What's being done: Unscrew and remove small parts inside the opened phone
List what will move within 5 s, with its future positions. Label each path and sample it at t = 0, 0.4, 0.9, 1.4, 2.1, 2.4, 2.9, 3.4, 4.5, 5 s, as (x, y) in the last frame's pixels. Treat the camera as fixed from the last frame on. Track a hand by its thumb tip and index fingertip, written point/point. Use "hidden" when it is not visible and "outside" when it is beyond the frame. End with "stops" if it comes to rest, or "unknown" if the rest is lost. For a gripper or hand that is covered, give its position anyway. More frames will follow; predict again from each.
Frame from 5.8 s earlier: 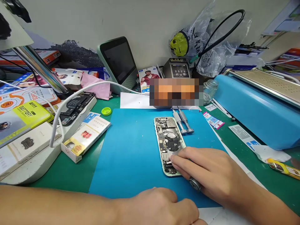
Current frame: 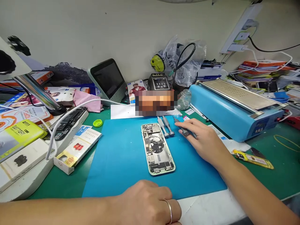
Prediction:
gray precision screwdriver: (182, 129) (180, 130) (178, 128) (177, 130) (175, 132) (175, 132) (178, 127) (186, 124) (189, 125) (140, 128)
left hand: outside outside outside outside outside outside outside outside/(170, 223) outside unknown
right hand: (183, 129)/(173, 124) (181, 129)/(173, 125) (183, 128)/(171, 126) (174, 134)/(169, 130) (170, 135)/(167, 134) (170, 135)/(167, 134) (175, 134)/(173, 130) (183, 127)/(181, 126) (181, 129)/(185, 108) (141, 134)/(137, 117)

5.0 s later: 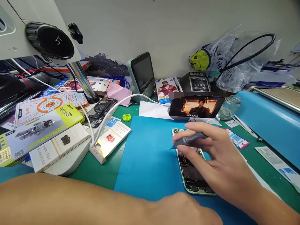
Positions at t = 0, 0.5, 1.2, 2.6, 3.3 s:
gray precision screwdriver: (190, 139) (210, 131) (290, 145) (273, 150) (271, 151)
right hand: (185, 145)/(188, 124) (196, 138)/(209, 117) (266, 143)/outside (243, 149)/(296, 126) (238, 152)/(298, 127)

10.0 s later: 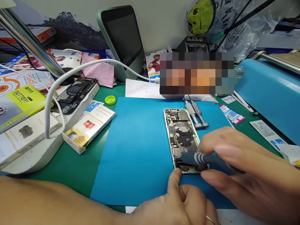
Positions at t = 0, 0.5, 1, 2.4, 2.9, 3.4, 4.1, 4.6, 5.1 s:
gray precision screwdriver: (211, 161) (212, 154) (213, 149) (185, 212) (217, 159) (241, 118) (211, 132) (244, 127) (275, 99)

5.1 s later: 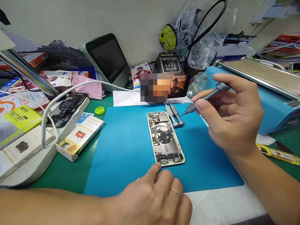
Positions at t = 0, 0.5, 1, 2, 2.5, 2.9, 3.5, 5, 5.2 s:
gray precision screwdriver: (205, 99) (204, 102) (207, 98) (198, 103) (198, 103) (197, 104) (197, 104) (204, 96) (206, 96)
left hand: (185, 202)/(172, 202) outside/(171, 202) outside/(172, 202) (192, 204)/(172, 201) outside/(172, 200) outside/(172, 201) outside/(172, 204) (198, 219)/(172, 198) outside/(172, 200)
right hand: (193, 102)/(208, 75) (190, 104)/(202, 80) (194, 100)/(216, 71) (189, 106)/(199, 81) (188, 105)/(199, 81) (188, 105)/(197, 82) (187, 106)/(198, 80) (196, 98)/(209, 74) (196, 96)/(204, 90)

